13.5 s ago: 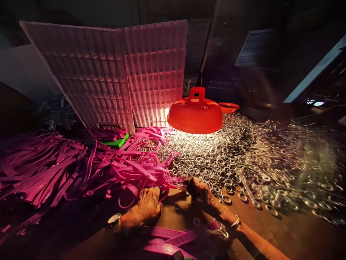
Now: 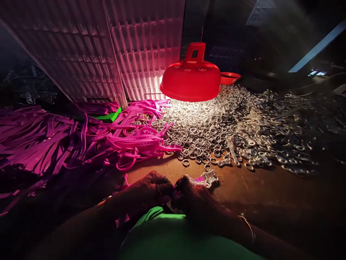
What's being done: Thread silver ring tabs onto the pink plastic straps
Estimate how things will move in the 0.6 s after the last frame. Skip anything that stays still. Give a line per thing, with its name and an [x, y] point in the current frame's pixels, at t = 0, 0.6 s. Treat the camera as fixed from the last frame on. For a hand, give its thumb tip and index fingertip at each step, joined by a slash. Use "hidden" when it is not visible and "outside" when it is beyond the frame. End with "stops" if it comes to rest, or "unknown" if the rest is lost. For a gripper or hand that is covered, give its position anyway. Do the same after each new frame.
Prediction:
pink plastic strap: [126, 182] [127, 195]
left hand: [175, 186]/[169, 197] [175, 195]/[170, 210]
right hand: [180, 199]/[177, 192] [177, 208]/[176, 207]

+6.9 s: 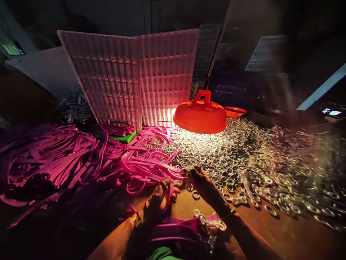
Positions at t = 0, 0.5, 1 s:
silver ring tab: [190, 183] [186, 183] [182, 182]

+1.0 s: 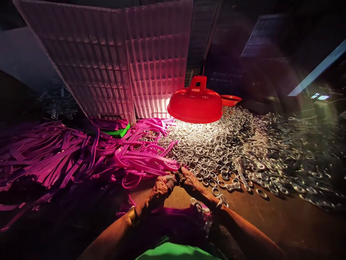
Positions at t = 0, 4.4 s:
right hand: [175, 173]/[176, 176] [190, 136]/[187, 135]

